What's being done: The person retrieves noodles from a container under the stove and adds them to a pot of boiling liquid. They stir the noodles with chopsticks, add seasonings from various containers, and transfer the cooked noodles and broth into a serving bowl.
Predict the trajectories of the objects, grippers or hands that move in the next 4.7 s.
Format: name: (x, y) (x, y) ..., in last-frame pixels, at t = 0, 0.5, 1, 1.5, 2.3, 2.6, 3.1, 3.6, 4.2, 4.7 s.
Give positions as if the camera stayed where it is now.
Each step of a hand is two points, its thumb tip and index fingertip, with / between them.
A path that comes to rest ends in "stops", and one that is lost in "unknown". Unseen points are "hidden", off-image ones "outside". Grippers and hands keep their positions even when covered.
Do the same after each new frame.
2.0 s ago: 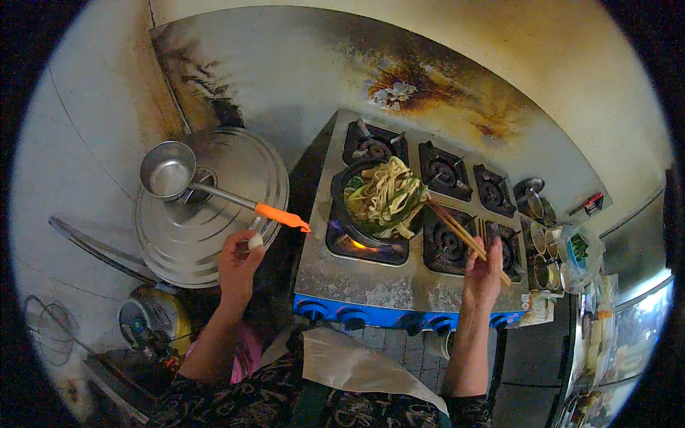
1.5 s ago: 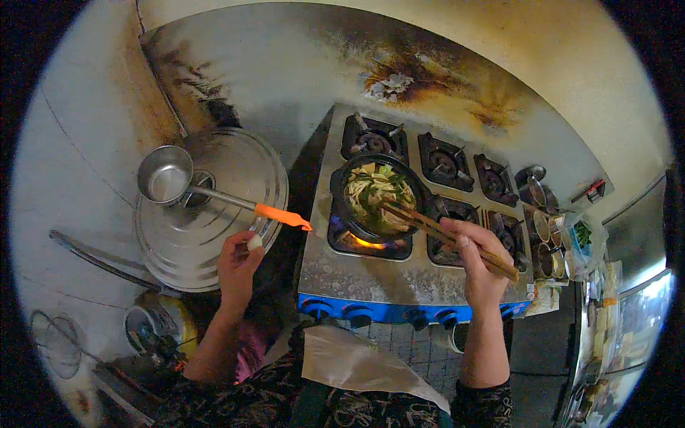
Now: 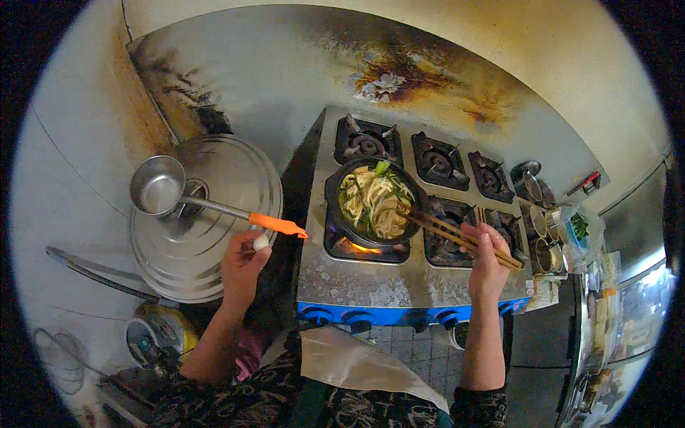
pair of long wooden chopsticks: (462, 239) (474, 236) (448, 246) (467, 226) (466, 219) (477, 227) (464, 237) (453, 234) (468, 261) (498, 282)
small white peeled egg: (261, 243) (256, 243) (257, 240) (262, 238) hidden hidden (260, 227) (288, 217) (346, 206) (346, 206)
bunch of noodles: (377, 201) (374, 203) (374, 204) (376, 198) (362, 200) (369, 201) stops
left hand: (267, 251)/(258, 236) (260, 251)/(252, 235) (262, 248)/(255, 233) (268, 245)/(261, 230) (245, 249)/(238, 231) (250, 242)/(243, 222) (263, 238)/(257, 218) (287, 231)/(282, 209) (311, 199)/(311, 179) (264, 256)/(261, 243)
right hand: (487, 235)/(480, 224) (505, 231)/(498, 217) (481, 247)/(474, 238) (494, 224)/(488, 212) (473, 209)/(464, 198) (479, 217)/(470, 207) (481, 228)/(473, 218) (477, 228)/(471, 217) (512, 277)/(509, 264) (540, 308)/(538, 294)

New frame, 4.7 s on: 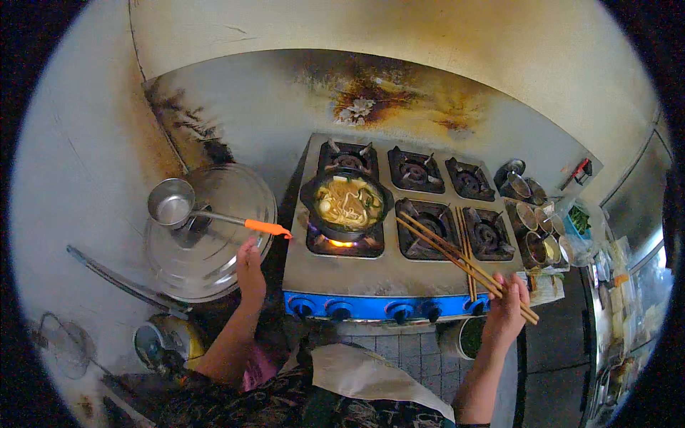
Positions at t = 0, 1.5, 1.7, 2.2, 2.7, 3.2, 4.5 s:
pair of long wooden chopsticks: (468, 266) (449, 407) hidden hidden hidden hidden hidden
left hand: (256, 249)/(255, 240) (261, 255)/(259, 255) stops
right hand: (516, 287)/(514, 276) (469, 403)/(467, 403) (465, 405)/(466, 406) (463, 404)/(466, 405) (460, 403)/(460, 402) (461, 401)/(460, 400) (460, 398)/(457, 398)

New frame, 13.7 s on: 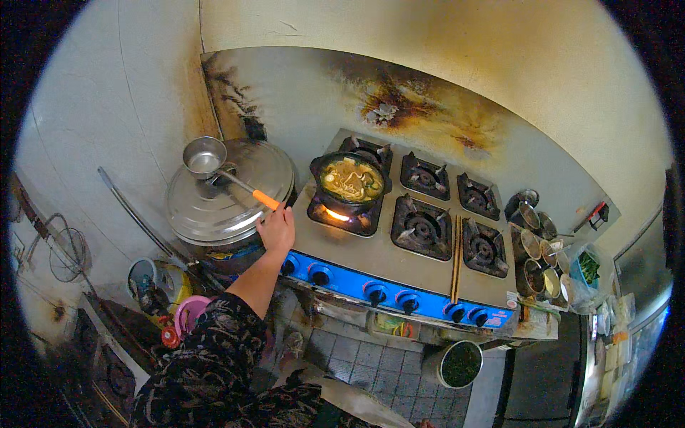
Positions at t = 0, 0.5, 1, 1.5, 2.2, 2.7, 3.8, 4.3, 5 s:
pair of long wooden chopsticks: hidden hidden hidden (392, 417) (399, 420) (397, 419) (400, 418) (400, 419) outside
steel ladle with orange handle: (237, 181) (236, 179) (235, 180) (211, 186) (216, 189) (213, 187) (214, 184) (214, 185) (234, 183)
left hand: (288, 210)/(282, 204) (289, 210)/(284, 202) (286, 211)/(282, 203) (255, 210)/(251, 201) (261, 212)/(256, 201) (257, 212)/(252, 200) (254, 206)/(251, 197) (255, 208)/(250, 199) (281, 216)/(276, 207)

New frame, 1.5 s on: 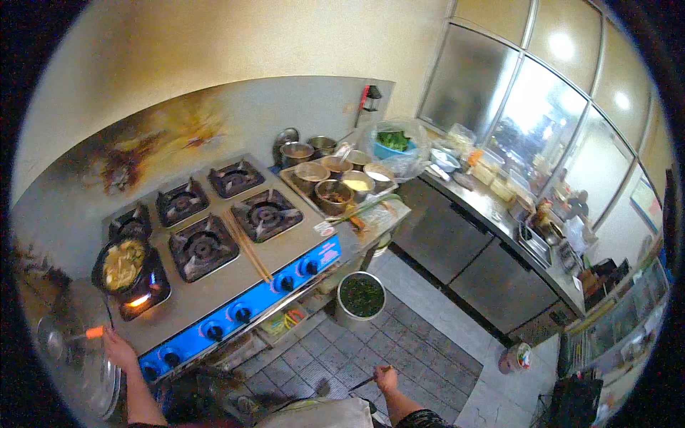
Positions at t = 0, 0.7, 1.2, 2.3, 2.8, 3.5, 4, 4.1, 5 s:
pair of long wooden chopsticks: (366, 382) (369, 381) (368, 381) (370, 378) (370, 379) (390, 379) (390, 359) (390, 357) (388, 303)
steel ladle with orange handle: (75, 338) (78, 337) (77, 337) (77, 335) (77, 335) (83, 322) (79, 322) (79, 322) (78, 329)
left hand: (110, 331)/(102, 326) (113, 329)/(104, 323) (112, 330)/(103, 324) (108, 327)/(102, 322) (110, 329)/(103, 325) (125, 320)/(118, 315) (121, 317)/(114, 313) stops
right hand: (378, 370)/(379, 371) (380, 366)/(378, 370) (378, 366)/(378, 370) (377, 366)/(378, 368) (377, 367)/(379, 368) (391, 367)/(393, 372) (392, 356)/(393, 356) (393, 355)/(392, 355) (392, 298)/(405, 293)

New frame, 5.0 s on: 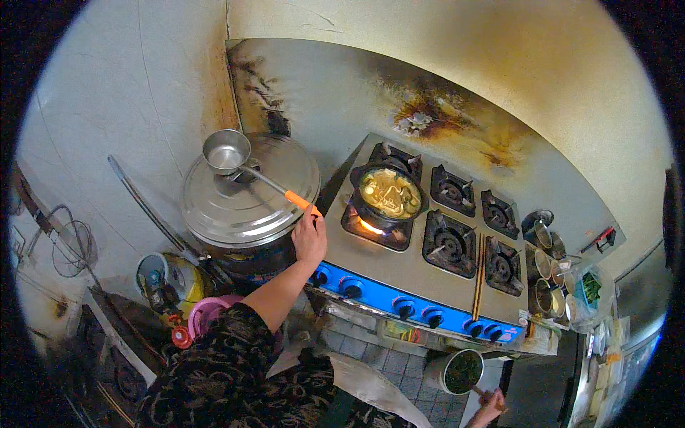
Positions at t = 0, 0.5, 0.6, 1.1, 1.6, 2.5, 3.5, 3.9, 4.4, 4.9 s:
pair of long wooden chopsticks: (487, 397) (527, 341) (525, 324) (476, 251) (448, 242) (485, 211) (461, 187) (471, 207) (455, 227) (474, 200)
bunch of noodles: (389, 195) (389, 195) (389, 195) (389, 195) (395, 197) (413, 184) (391, 189) (394, 186) (392, 198) (395, 184)
left hand: (325, 219)/(313, 205) (275, 255)/(271, 247) (276, 275)/(274, 268) (275, 311)/(276, 313) (266, 310)/(270, 305) (267, 319)/(268, 319) (261, 328)/(263, 321) stops
right hand: (495, 397)/(501, 401) (554, 357)/(554, 351) (553, 341)/(553, 335) (506, 262)/(504, 255) (468, 241)/(468, 238) (521, 221)/(518, 215) (473, 175)/(469, 171) (485, 195)/(482, 190) (480, 217)/(476, 215) (499, 190)/(496, 185)

